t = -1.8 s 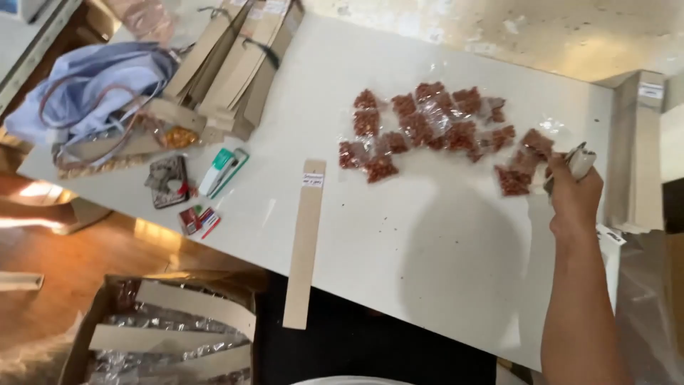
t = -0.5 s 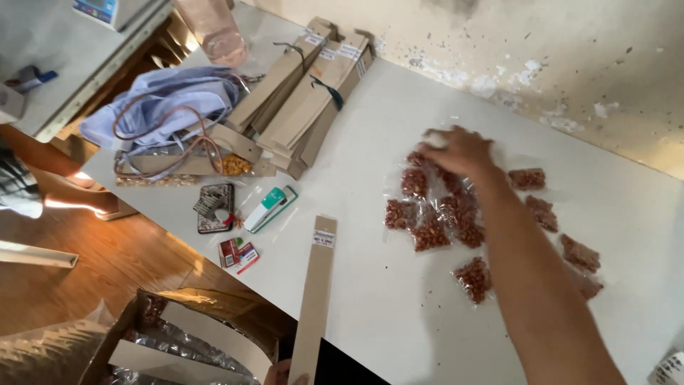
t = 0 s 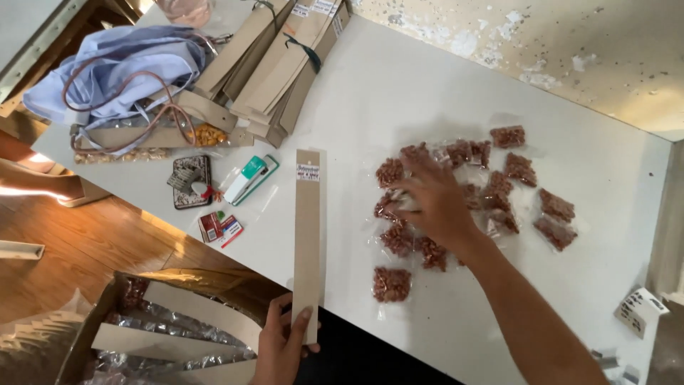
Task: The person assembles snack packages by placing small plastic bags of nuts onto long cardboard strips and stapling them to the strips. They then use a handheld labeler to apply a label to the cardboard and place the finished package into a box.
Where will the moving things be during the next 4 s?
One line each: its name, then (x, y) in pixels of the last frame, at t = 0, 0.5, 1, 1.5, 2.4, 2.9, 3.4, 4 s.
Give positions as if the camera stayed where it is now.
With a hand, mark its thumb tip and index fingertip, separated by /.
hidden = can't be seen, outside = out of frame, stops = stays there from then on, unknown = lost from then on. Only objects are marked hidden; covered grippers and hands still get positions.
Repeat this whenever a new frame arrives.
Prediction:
long labeled cardboard strip: (307, 246) (272, 240) (340, 224) (334, 242) (357, 233) (323, 227) (346, 224) (353, 235)
beige stapler: (404, 201) (402, 372) (390, 322) (408, 307) (394, 278) (400, 299) (379, 267) (381, 297)
small bag of nuts: (391, 283) (391, 283) (353, 321) (360, 327) (355, 314) (344, 306) (356, 308) (364, 321)
small bag of nuts: (431, 252) (431, 252) (431, 252) (431, 252) (431, 252) (387, 308) (355, 312) (364, 323)
left hand: (305, 310)/(299, 301) (296, 308)/(287, 284) (335, 312)/(359, 302) (358, 332)/(373, 323) (349, 319)/(345, 296) (330, 294)/(347, 292) (345, 301)/(353, 318) (354, 311)/(361, 317)
right hand: (389, 221)/(389, 192) (410, 362)/(400, 335) (371, 328)/(372, 315) (381, 311)/(385, 284) (379, 275)/(376, 283) (383, 310)/(381, 304) (367, 249)/(360, 256) (377, 273)/(378, 250)

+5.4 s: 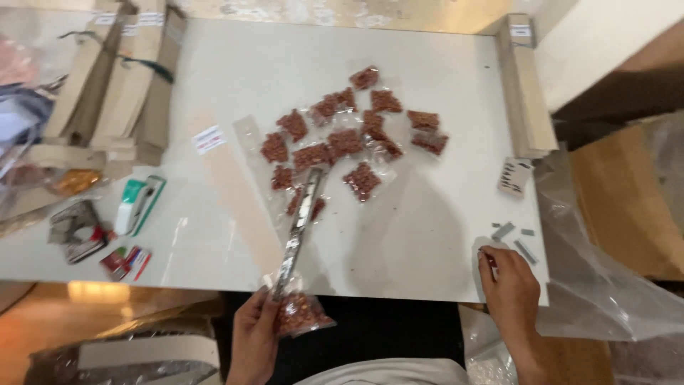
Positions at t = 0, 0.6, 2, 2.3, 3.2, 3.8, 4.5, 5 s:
long labeled cardboard strip: (237, 201) (232, 200) (182, 184) (193, 181) (202, 187) (236, 173) (215, 186) (235, 186)
beige stapler: (297, 237) (291, 235) (303, 203) (246, 246) (298, 236) (258, 231) (276, 219) (254, 221)
small bag of nuts: (302, 318) (291, 317) (264, 297) (259, 290) (269, 285) (270, 287) (272, 288) (275, 283)
small bag of nuts: (296, 307) (278, 313) (249, 293) (244, 287) (257, 280) hidden hidden hidden
small bag of nuts: (307, 205) (307, 205) (307, 205) (307, 205) (305, 257) (272, 277) hidden hidden
left hand: (275, 294)/(286, 292) (276, 289)/(284, 307) (246, 276)/(260, 278) (246, 274)/(260, 280) (243, 258)/(252, 250) (263, 263)/(278, 264) (226, 245)/(249, 238) (254, 253)/(269, 272)
right hand: (481, 258)/(483, 249) (284, 294)/(286, 294) (278, 201)/(275, 187) (212, 203)/(239, 207) (289, 248)/(283, 244) (241, 190)/(249, 215) (266, 235)/(269, 226) (221, 180)/(240, 188)

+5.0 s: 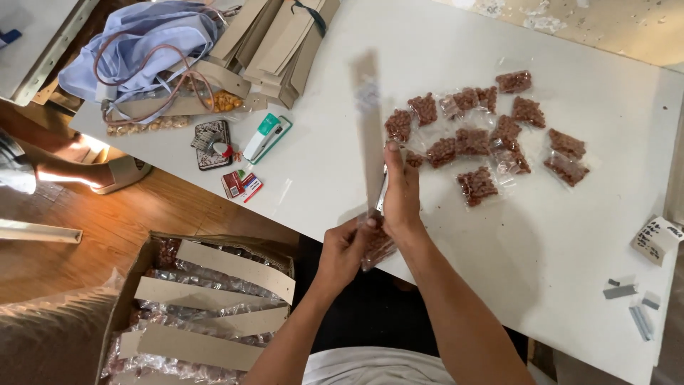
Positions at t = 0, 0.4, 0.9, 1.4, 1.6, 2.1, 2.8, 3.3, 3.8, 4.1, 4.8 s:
long labeled cardboard strip: (373, 150) (326, 168) (349, 153) (343, 158) (314, 161) (328, 162) (364, 164) (378, 171) (380, 170) (402, 183) (387, 176)
beige stapler: (384, 188) (409, 199) (382, 178) (358, 168) (351, 139) (419, 160) (377, 162) (467, 156) (407, 217) (412, 162) (397, 219)
small bag of nuts: (378, 252) (374, 255) (374, 256) (370, 252) (372, 249) (377, 254) (382, 258) (406, 272) (405, 272) (405, 272) (415, 281)
small bag of nuts: (413, 159) (413, 159) (356, 223) (356, 224) (345, 210) (345, 209) hidden hidden hidden hidden hidden
small bag of nuts: (399, 125) (399, 125) (399, 125) (399, 125) (399, 125) (390, 178) (374, 207) (394, 211) hidden hidden hidden
small bag of nuts: (441, 152) (441, 152) (441, 152) (441, 152) (441, 152) (441, 152) (441, 152) (441, 152) (441, 152) (441, 152) (392, 185)
left hand: (369, 218)/(375, 240) (339, 202)/(334, 198) (340, 191)/(363, 197) (348, 204)/(354, 231) (329, 200)/(344, 217) (328, 192)/(332, 186) (360, 190)/(375, 210) (381, 189)/(382, 175) (380, 180)/(392, 195) (395, 196)/(402, 197) (364, 169)/(375, 172)
right hand: (379, 140)/(373, 154) (410, 202)/(408, 187) (367, 192)/(375, 188) (353, 124)/(347, 146) (340, 136)/(347, 144) (392, 148)/(398, 157) (377, 116)/(366, 141) (471, 170)/(471, 152) (386, 214)/(389, 197) (426, 113)/(407, 137) (404, 187)/(406, 185)

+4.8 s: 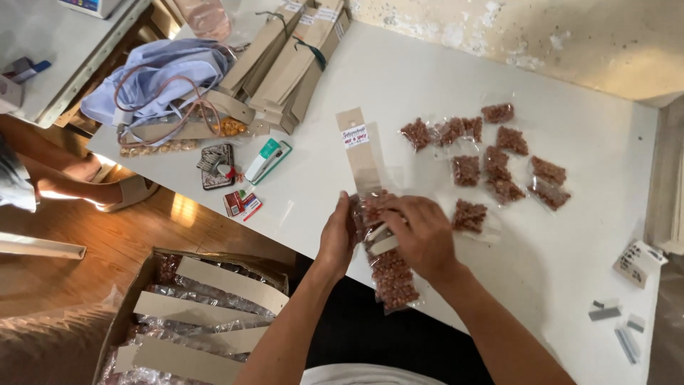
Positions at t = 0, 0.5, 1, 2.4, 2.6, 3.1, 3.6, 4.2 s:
long labeled cardboard strip: (372, 198) (388, 214) (368, 209) (386, 215) (396, 214) (416, 216) (428, 230) (416, 226)
beige stapler: (382, 238) (401, 186) (432, 254) (502, 230) (525, 211) (450, 164) (487, 176) (446, 171)
small bag of nuts: (399, 298) (399, 303) (404, 296) (427, 306) (429, 307) (433, 310) (437, 317) (431, 319)
small bag of nuts: (469, 216) (469, 216) (469, 216) (469, 216) (454, 207) (416, 214) (428, 226) hidden
small bag of nuts: (376, 206) (387, 224) (372, 212) (389, 215) (398, 215) hidden hidden hidden
small bag of nuts: (466, 170) (466, 170) (466, 170) (466, 170) (466, 170) hidden hidden (410, 207)
left hand: (350, 191)/(362, 194) (374, 209)/(390, 217) (356, 203)/(363, 213) (376, 207)/(384, 208) (381, 202)/(385, 195) (410, 194)/(417, 215) (422, 209)/(428, 211) (395, 181)/(410, 183)
right hand: (388, 208)/(390, 207) (400, 143)/(394, 156) (415, 237)/(410, 243) (491, 231)/(503, 236) (488, 208)/(494, 204) (422, 169)/(437, 173) (487, 166)/(468, 179) (425, 178)/(438, 179)

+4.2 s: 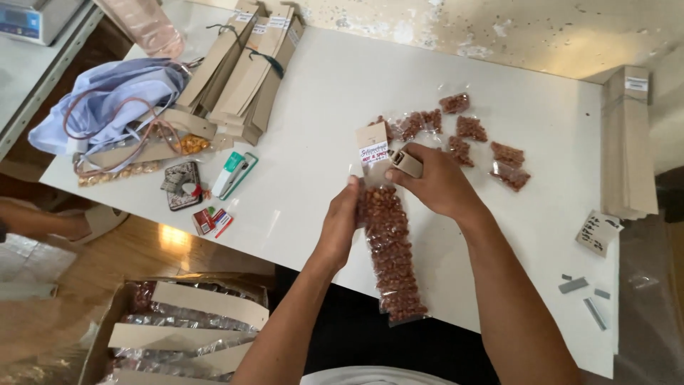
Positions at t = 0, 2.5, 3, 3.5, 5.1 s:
long labeled cardboard strip: (386, 219) hidden hidden (226, 340) (226, 340)
beige stapler: (406, 163) (471, 146) (463, 143) (447, 97) (443, 261)
small bag of nuts: (432, 121) (432, 121) (447, 119) (484, 168) (484, 168)
small bag of nuts: (454, 104) (454, 104) (454, 104) (457, 90) (451, 145)
small bag of nuts: (471, 128) (469, 123) hidden hidden (517, 168)
right hand: (386, 172)/(400, 171) (461, 152)/(471, 143) (467, 150)/(458, 130) (435, 104)/(444, 92) (421, 256)/(444, 230)

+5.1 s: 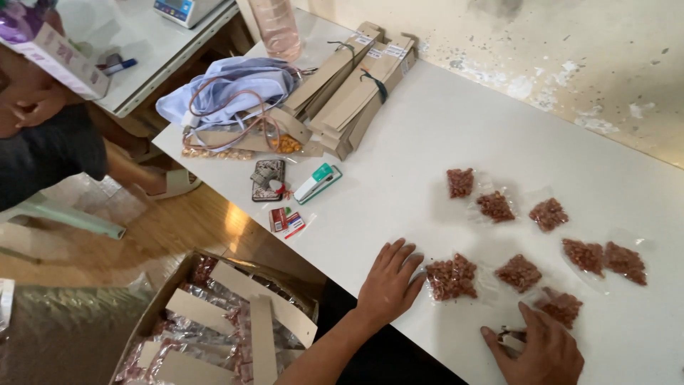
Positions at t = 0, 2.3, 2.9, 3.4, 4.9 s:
beige stapler: (513, 341) (534, 337) stops
left hand: (425, 276)/(421, 260) (399, 357)/(394, 351) (390, 273)/(392, 254) (384, 379)/(387, 349) outside

